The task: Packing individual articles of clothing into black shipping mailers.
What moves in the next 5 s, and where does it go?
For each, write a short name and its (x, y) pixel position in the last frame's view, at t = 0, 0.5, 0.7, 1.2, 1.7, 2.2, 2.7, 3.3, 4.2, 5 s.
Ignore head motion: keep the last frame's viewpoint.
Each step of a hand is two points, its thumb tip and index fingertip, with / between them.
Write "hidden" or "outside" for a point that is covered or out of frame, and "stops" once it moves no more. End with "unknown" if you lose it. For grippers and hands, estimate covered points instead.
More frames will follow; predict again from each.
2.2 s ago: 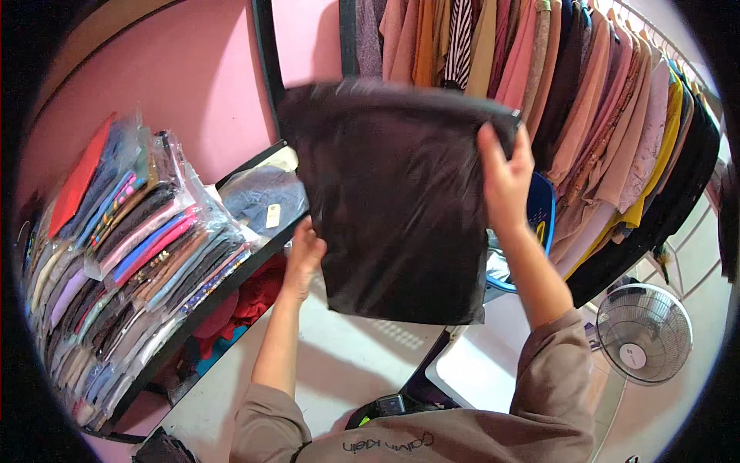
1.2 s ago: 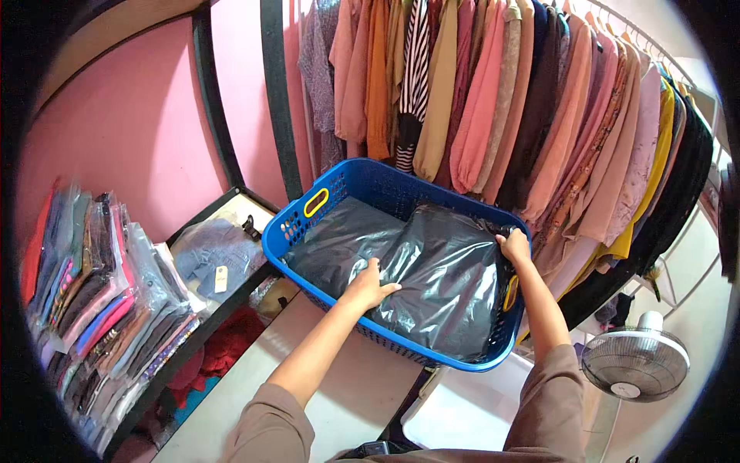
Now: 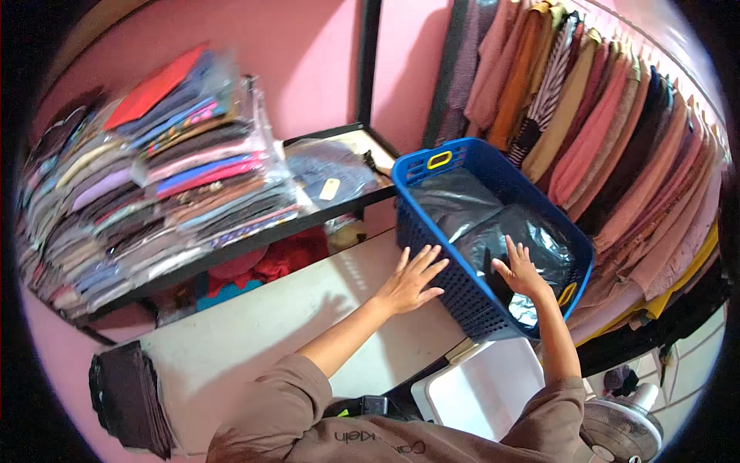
black shipping mailer: (127, 399) (127, 399) (127, 399) (127, 399) (127, 399) (129, 399) (124, 396) (214, 373) (293, 354) (312, 353)
left hand: (439, 292)/(442, 260) (242, 399)/(238, 390) (227, 423)/(219, 414) (194, 412)/(193, 410) (157, 410)/(150, 409) (158, 415)/(155, 412) (158, 392)/(156, 391) (274, 368)/(275, 363) (272, 394)/(244, 371) (239, 340)/(232, 339)
right hand: (490, 264)/(508, 237) (350, 334)/(350, 316) (336, 358)/(338, 336) (339, 355)/(343, 334) (341, 356)/(347, 335) unknown

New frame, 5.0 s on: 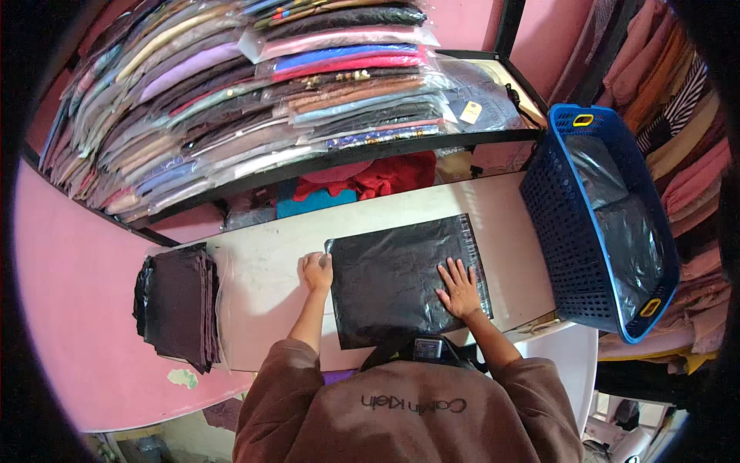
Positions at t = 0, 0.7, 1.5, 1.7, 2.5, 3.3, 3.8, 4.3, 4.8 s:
black shipping mailer: (402, 281) (400, 283) (397, 273) (397, 273) (397, 273) (397, 273) (397, 273) (397, 273) (368, 275)
denim garment in clear bag: (476, 98) (476, 98) (476, 98) (476, 98) (466, 93) (511, 75) (579, 197) (474, 271) (466, 279)
left hand: (328, 254)/(319, 251) (325, 243)/(320, 243) (378, 300)/(353, 275) (378, 300)/(355, 275) unknown
right hand: (437, 291)/(441, 266) (435, 292)/(439, 268) (461, 227)/(471, 205) (499, 150)/(509, 132) (488, 95)/(498, 98) (518, 75)/(530, 64) (605, 183)/(606, 167) (503, 306)/(501, 298) (504, 312)/(511, 307)

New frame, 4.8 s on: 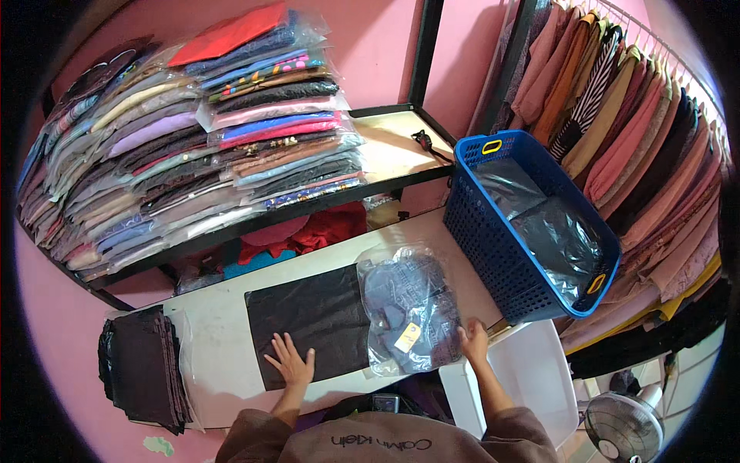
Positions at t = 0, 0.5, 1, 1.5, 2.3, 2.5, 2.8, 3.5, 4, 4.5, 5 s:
black shipping mailer: (318, 324) (294, 313) (293, 312) (293, 312) (293, 312) (293, 312) (293, 312) (293, 312) (293, 312) (295, 315) (329, 312)
denim garment in clear bag: (409, 310) (378, 319) (376, 324) (378, 323) (378, 323) (377, 321) (377, 318) (384, 338) (385, 337) (385, 328) (443, 296)
left hand: (308, 351)/(282, 334) (296, 350)/(272, 328) (291, 349)/(269, 327) (290, 350)/(267, 329) (293, 348)/(269, 334) (299, 345)/(275, 335) (321, 320)/(295, 299) (330, 328)/(330, 329) (328, 327)/(330, 328) (313, 329)/(293, 322) (346, 342)/(333, 311)
right hand: (454, 332)/(460, 326) (390, 371)/(389, 376) (438, 330)/(439, 331) (456, 298)/(457, 294) (441, 267)/(430, 258) (401, 281)/(396, 264) (393, 297)/(387, 278) (396, 351)/(388, 317) (407, 361)/(379, 324) (397, 330)/(385, 310) (461, 314)/(457, 308)

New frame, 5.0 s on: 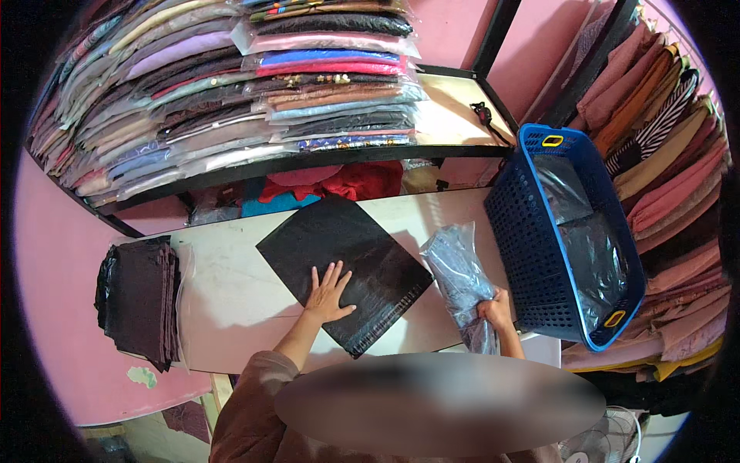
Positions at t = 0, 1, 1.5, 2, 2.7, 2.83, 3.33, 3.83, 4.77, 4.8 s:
denim garment in clear bag: (465, 284) (465, 281) (465, 296) (411, 301) (399, 336) (398, 331) (406, 323) (389, 332) stops
left hand: (353, 308)/(348, 272) (357, 343)/(374, 330) (393, 340)/(405, 317) (362, 339)/(364, 315) (339, 298)/(341, 290) (344, 305)/(348, 290) (368, 316)/(379, 300) (358, 318)/(371, 303) (336, 329)/(353, 313) (335, 329)/(350, 313)
right hand: (479, 308)/(477, 301) (489, 307)/(482, 290) (485, 332)/(479, 308) (430, 324)/(422, 309) (426, 350)/(409, 333) (424, 346)/(410, 329) (409, 328)/(407, 312) (375, 298)/(381, 295) (422, 298)/(420, 287) (421, 298)/(420, 286)

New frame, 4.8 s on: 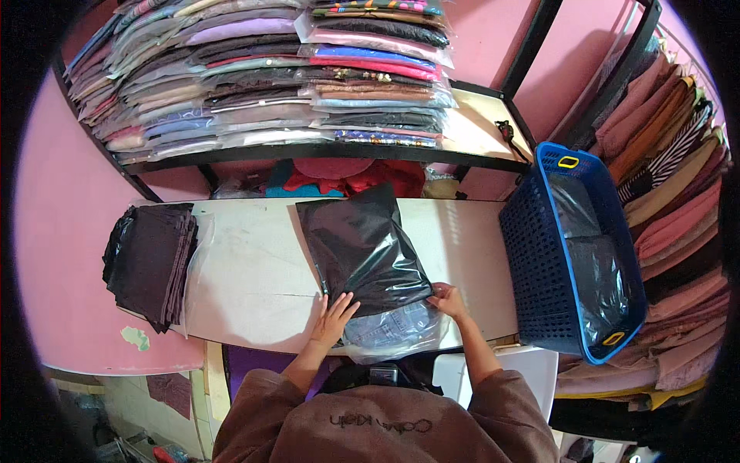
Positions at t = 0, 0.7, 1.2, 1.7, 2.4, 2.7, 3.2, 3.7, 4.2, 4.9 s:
black shipping mailer: (363, 251) (366, 227) (396, 228) (393, 257) (389, 265) stops
denim garment in clear bag: (393, 328) (389, 285) (398, 241) (390, 322) (390, 330) (392, 330) (395, 330) (404, 324) (433, 325) (416, 329)
left hand: (340, 317)/(357, 302) (330, 269)/(328, 270) (326, 229)/(314, 236) (335, 310)/(328, 307) (332, 325)/(349, 321) (334, 337)/(346, 325) (351, 346)/(359, 331) (367, 329)/(371, 325) (372, 324)/(370, 322) (374, 317)/(374, 314)
right hand: (427, 298)/(427, 287) (441, 246)/(433, 252) (469, 216)/(473, 219) (447, 311)/(451, 308) (443, 335)/(436, 325) (447, 335)/(438, 325) (446, 333)/(442, 326) (440, 323)/(437, 321) (396, 331)/(396, 320) (393, 340)/(392, 329)

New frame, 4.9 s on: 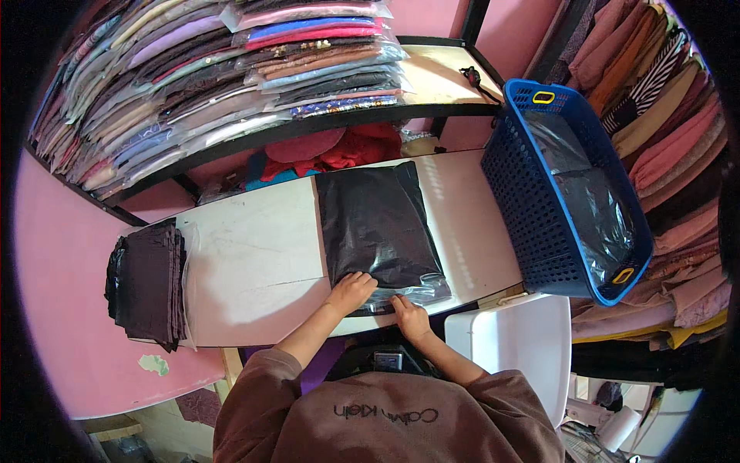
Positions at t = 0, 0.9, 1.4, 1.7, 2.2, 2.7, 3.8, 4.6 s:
denim garment in clear bag: (416, 294) (433, 277) (433, 280) (404, 276) hidden hidden hidden hidden
left hand: (371, 290)/(371, 286) (384, 312)/(389, 302) (380, 305)/(373, 289) (392, 302)/(389, 282) (406, 298)/(407, 275) (407, 294)/(400, 285) (358, 317)/(357, 300) (340, 311)/(348, 301)
right hand: (396, 310)/(392, 298) (382, 278)/(382, 263) (390, 294)/(394, 282) (404, 285)/(409, 276) (435, 265)/(434, 248) (433, 298)/(431, 289) (422, 300)/(423, 282) (435, 291)/(426, 282)

